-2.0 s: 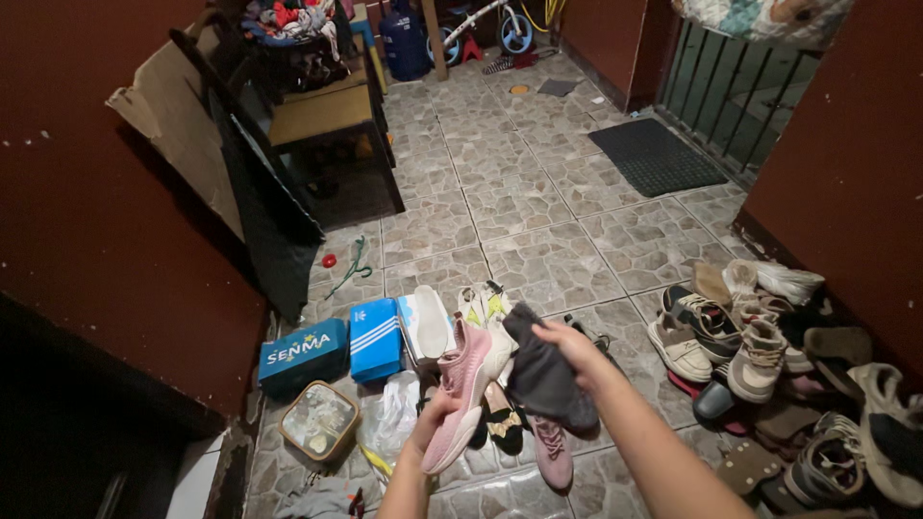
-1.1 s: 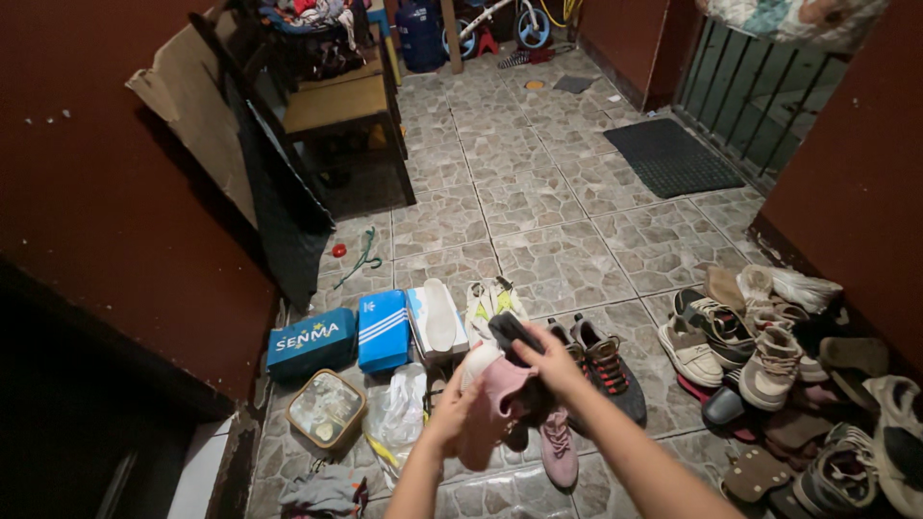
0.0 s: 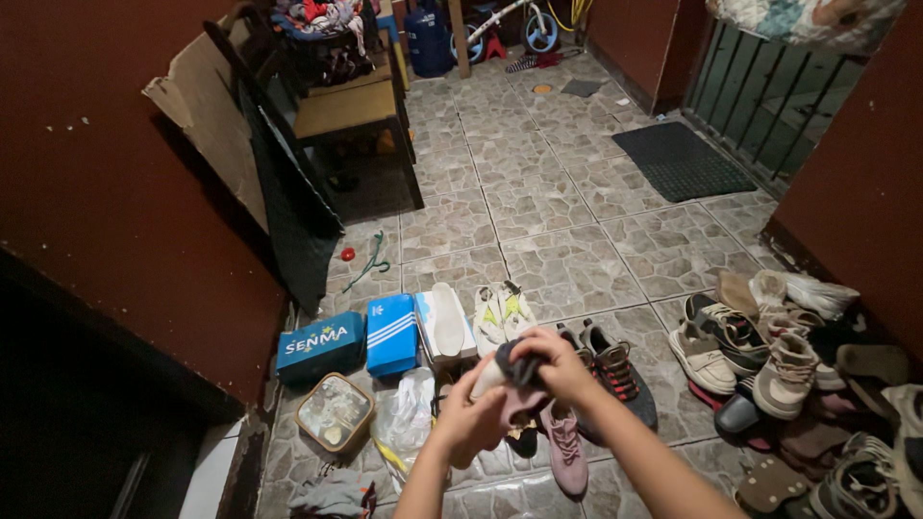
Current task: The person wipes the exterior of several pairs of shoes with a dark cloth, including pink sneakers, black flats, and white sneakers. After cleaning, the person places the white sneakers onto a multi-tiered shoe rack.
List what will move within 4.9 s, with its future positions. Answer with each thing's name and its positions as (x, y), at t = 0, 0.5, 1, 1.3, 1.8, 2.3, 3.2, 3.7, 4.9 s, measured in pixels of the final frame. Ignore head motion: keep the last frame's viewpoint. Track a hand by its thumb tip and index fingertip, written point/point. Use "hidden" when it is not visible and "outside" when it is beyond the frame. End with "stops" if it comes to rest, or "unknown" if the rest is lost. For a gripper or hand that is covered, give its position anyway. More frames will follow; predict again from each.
dark cloth: (522, 363) (524, 367) (531, 364) (519, 363) (505, 382) (518, 380) (519, 385) (520, 383) (513, 387)
left hand: (500, 393)/(493, 360) (508, 400)/(508, 362) (506, 396)/(504, 356) (511, 410)/(493, 352) (510, 416)/(500, 364) (508, 420)/(500, 372) (508, 423)/(503, 377) (511, 428)/(506, 378) (504, 434)/(499, 385)
right hand: (541, 371)/(515, 360) (547, 374)/(521, 363) (541, 372)/(526, 360) (528, 376)/(513, 359) (533, 385)/(504, 371) (538, 381)/(513, 370) (537, 386)/(513, 376) stops

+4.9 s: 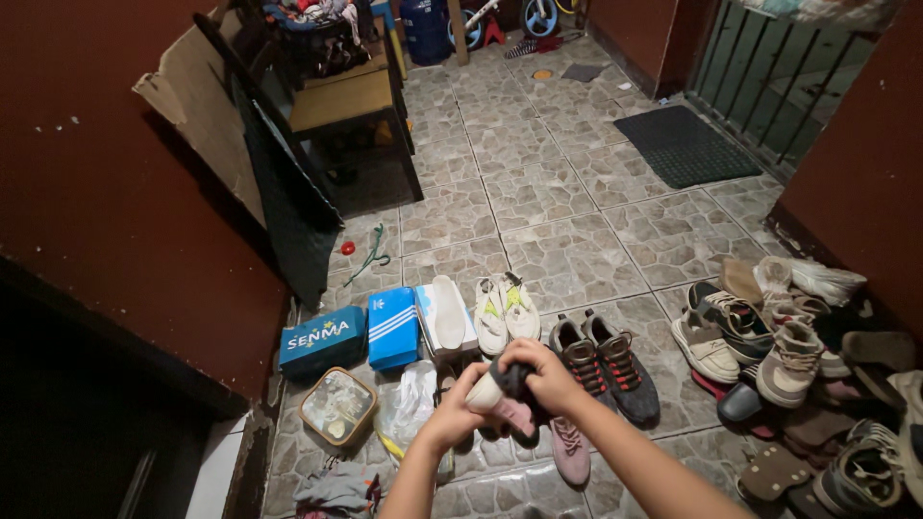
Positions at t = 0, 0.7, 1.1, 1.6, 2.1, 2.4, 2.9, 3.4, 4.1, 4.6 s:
pink sneaker: (499, 402) (481, 368) (462, 344) (470, 344) (473, 351) (473, 353) (470, 354) (468, 358) (485, 344) (487, 358)
dark cloth: (511, 378) (559, 361) (491, 365) (492, 363) (513, 348) (497, 419) (502, 414) (495, 393) (540, 376) (535, 379)
left hand: (503, 424)/(497, 375) (432, 359)/(448, 359) (448, 360)/(455, 356) (456, 364)/(461, 361) (459, 367)/(464, 359) (455, 367)/(462, 364) (452, 368)/(466, 365) (455, 370)/(464, 367) (458, 366)/(466, 361) (433, 386)/(467, 348)
right hand: (531, 382)/(506, 370) (565, 338)/(552, 311) (510, 372)/(486, 346) (508, 370)/(487, 350) (528, 356)/(512, 333) (502, 382)/(488, 360) (498, 377)/(493, 357) (494, 382)/(487, 360) (543, 335)/(549, 322) (533, 329)/(527, 323)

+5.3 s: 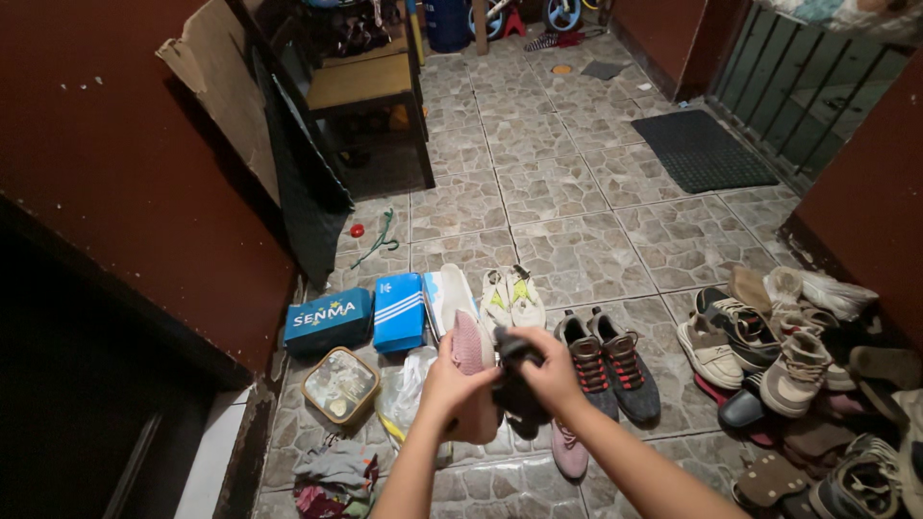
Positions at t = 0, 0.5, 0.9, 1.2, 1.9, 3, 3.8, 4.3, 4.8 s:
pink sneaker: (472, 368) (475, 371) (472, 373) (489, 379) (480, 369) (477, 369) (479, 373) (478, 371) (474, 367)
left hand: (498, 373)/(452, 329) (500, 385)/(464, 334) (496, 380)/(459, 333) (517, 396)/(482, 342) (508, 381)/(470, 331) (499, 380)/(466, 332) (504, 385)/(475, 337) (500, 385)/(470, 335) (499, 383)/(463, 329)

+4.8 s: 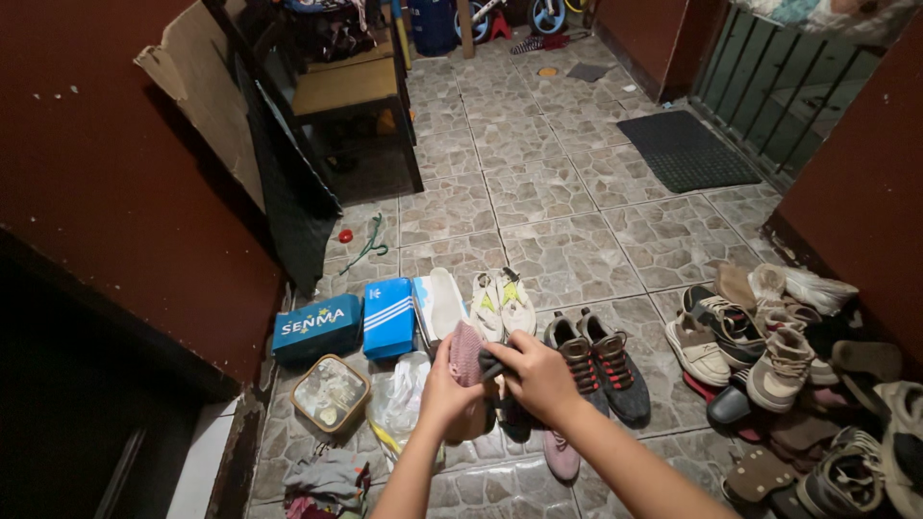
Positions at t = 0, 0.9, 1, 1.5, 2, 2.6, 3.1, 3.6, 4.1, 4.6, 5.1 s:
dark cloth: (500, 379) (502, 377) (498, 370) (503, 362) (501, 359) (505, 359) (524, 391) (520, 394) (516, 384) (521, 391) (513, 388)
left hand: (491, 385)/(455, 332) (489, 382)/(454, 330) (495, 381)/(453, 330) (487, 388)/(458, 330) (489, 395)/(462, 335) (493, 395)/(458, 331) (499, 395)/(460, 334) (495, 401)/(461, 336) (500, 399)/(462, 342) (499, 401)/(462, 342) (489, 405)/(456, 339)
right hand: (503, 374)/(487, 345) (506, 372)/(490, 345) (508, 378)/(495, 348) (510, 364)/(498, 339) (510, 361)/(497, 335) (515, 361)/(504, 336) (509, 355)/(500, 342) (506, 348)/(502, 349) (508, 357)/(509, 340) (501, 355)/(500, 355) (505, 347)/(501, 334)

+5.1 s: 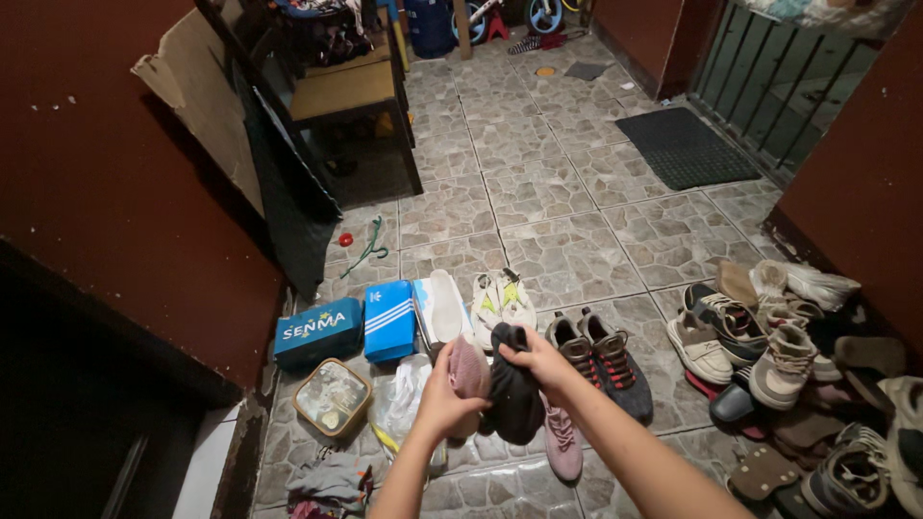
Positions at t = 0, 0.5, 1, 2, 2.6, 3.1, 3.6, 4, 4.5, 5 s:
pink sneaker: (467, 378) (468, 376) (463, 379) (468, 327) (473, 324) (480, 327) (489, 326) (491, 330) (491, 336) (473, 341)
dark cloth: (512, 388) (506, 397) (509, 407) (507, 388) (512, 391) (511, 383) (526, 378) (526, 384) (537, 380) (543, 389)
left hand: (488, 406)/(455, 340) (475, 405)/(461, 342) (464, 405)/(469, 345) (451, 375)/(452, 346) (450, 374)/(455, 355) (443, 380)/(453, 357) (457, 378)/(459, 364) (456, 378)/(460, 365) (452, 383)/(457, 369) (437, 374)/(431, 345)
right hand: (503, 348)/(500, 334) (496, 369)/(481, 343) (490, 357)/(485, 352) (501, 350)/(515, 322) (505, 360)/(495, 337) (511, 363)/(498, 341) (530, 345)/(523, 322) (531, 346)/(523, 325) (540, 337)/(538, 318) (535, 332)/(531, 336)

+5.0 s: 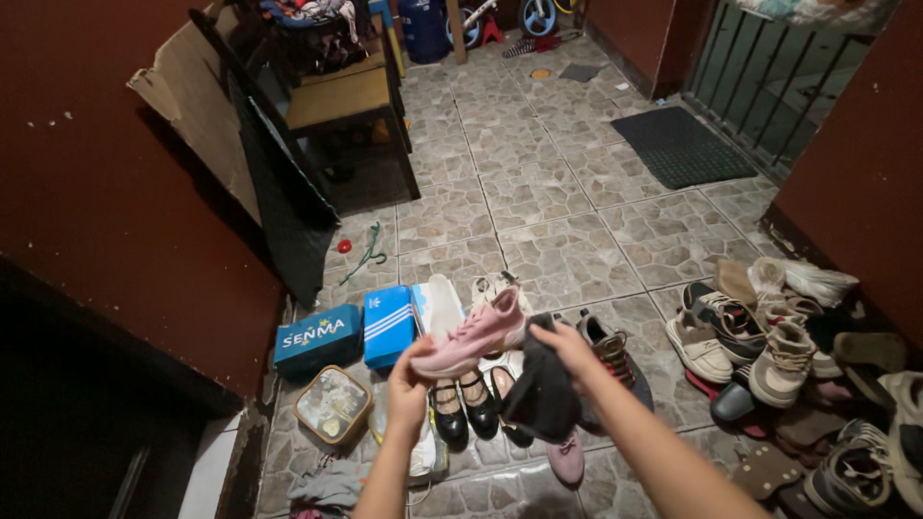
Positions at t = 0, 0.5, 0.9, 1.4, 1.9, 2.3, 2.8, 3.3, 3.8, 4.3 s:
pink sneaker: (472, 339) (464, 335) (457, 335) (495, 334) (481, 363) (497, 407) (509, 409) (508, 411) (501, 398) (501, 398)
pink sneaker: (565, 457) (565, 457) (565, 457) (565, 457) (565, 457) (547, 395) (531, 359) (535, 360) (515, 370) (498, 368)
dark cloth: (542, 385) (530, 387) (531, 385) (534, 376) (539, 409) (570, 472) (554, 446) (561, 449) (554, 433) (544, 396)
left hand: (436, 372)/(430, 344) (448, 366)/(418, 338) (432, 362)/(411, 347) (484, 389)/(458, 347) (498, 410)/(482, 386) (521, 438)/(486, 417) (531, 434)/(492, 415) (522, 429)/(485, 415) (506, 400)/(491, 395) (481, 377)/(504, 374)
right hand: (533, 329)/(529, 333) (517, 341)/(515, 340) (524, 333)/(519, 340) (536, 323)/(529, 335) (521, 360)/(523, 368) (550, 418)/(571, 401) (537, 414)/(547, 378) (546, 412)/(553, 399) (536, 406)/(537, 388) (532, 352)/(528, 337)

